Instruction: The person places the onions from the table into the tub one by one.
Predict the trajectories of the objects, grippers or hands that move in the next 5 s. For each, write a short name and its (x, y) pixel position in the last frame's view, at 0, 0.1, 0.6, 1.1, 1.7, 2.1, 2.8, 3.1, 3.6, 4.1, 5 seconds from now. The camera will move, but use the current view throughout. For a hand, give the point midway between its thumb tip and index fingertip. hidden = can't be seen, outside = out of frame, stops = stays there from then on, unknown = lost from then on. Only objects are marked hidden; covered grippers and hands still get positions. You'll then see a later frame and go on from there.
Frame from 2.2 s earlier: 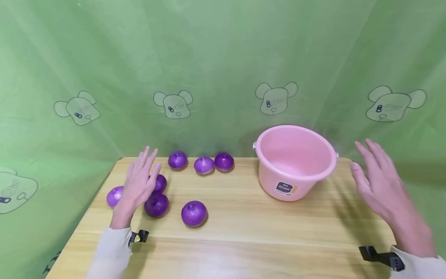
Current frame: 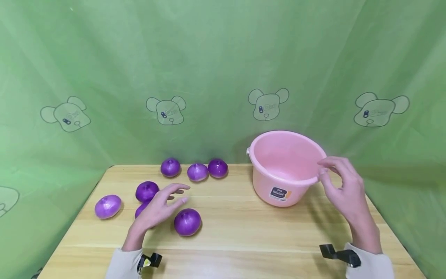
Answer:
purple onion: (188, 222) (188, 222) (188, 222) (188, 222) (189, 222) (189, 223) (190, 221) (190, 220) (191, 218) (190, 211) (190, 194)
left hand: (200, 192) (201, 194) (204, 206) (206, 213) (207, 223) (206, 224) (207, 222) (208, 221) (208, 218) (207, 210) (206, 193)
right hand: (329, 167) (328, 167) (326, 169) (323, 173) (324, 176) stops

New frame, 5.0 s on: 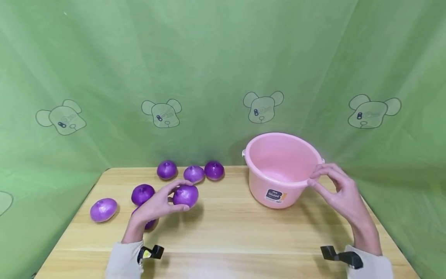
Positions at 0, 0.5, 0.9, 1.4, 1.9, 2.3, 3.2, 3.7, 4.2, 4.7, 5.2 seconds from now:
purple onion: (185, 196) (185, 182) (186, 177) (188, 167) (191, 164) (194, 162) (209, 163) (216, 159) (221, 158) stops
pink plastic tub: (282, 170) (272, 171) (269, 171) stops
left hand: (202, 195) (201, 182) (202, 175) (202, 167) (205, 163) (207, 161) (220, 161) (229, 158) (234, 157) stops
right hand: (320, 181) (311, 181) (307, 181) stops

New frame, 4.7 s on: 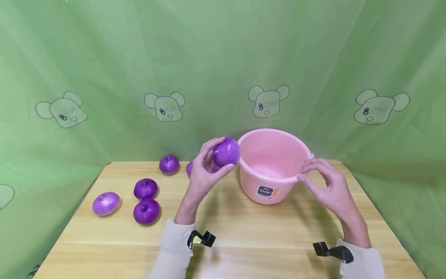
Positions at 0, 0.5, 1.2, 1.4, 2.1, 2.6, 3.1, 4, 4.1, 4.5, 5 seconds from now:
purple onion: (226, 153) (225, 151) (225, 150) (227, 151) (237, 152) (243, 152) (249, 150) (260, 151) (260, 152) (262, 154) (272, 168)
left hand: (239, 152) (239, 151) (239, 152) (241, 152) (247, 154) (254, 155) (260, 153) (272, 155) stops

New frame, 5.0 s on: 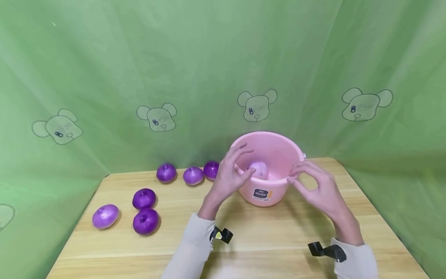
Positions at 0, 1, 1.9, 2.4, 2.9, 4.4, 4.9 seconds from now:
left hand: (263, 160) (239, 164) (217, 163) (212, 166) (212, 169) stops

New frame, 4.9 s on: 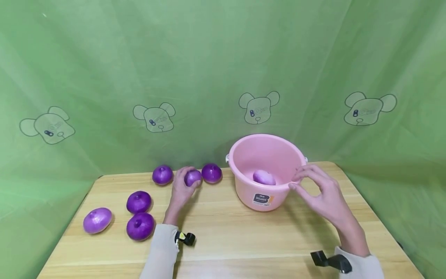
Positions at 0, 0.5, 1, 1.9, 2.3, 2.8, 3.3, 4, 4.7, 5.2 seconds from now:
light purple onion: (193, 178) (194, 179) (194, 179) (192, 177) (192, 175) (191, 174) (190, 173) (190, 170) (190, 168) (192, 167)

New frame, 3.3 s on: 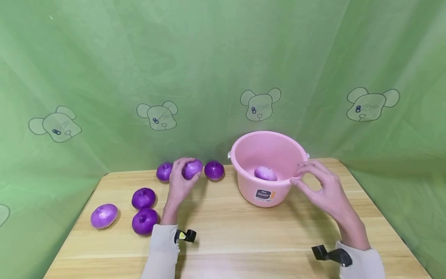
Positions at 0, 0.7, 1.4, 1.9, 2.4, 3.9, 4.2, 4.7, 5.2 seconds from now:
light purple onion: (192, 169) (193, 166) (193, 164) (195, 163) (196, 162) (214, 160) (217, 157) (227, 154) (235, 153)
left hand: (209, 167) (209, 164) (209, 162) (211, 161) (213, 160) (230, 159) (235, 156) (245, 154) (252, 153)

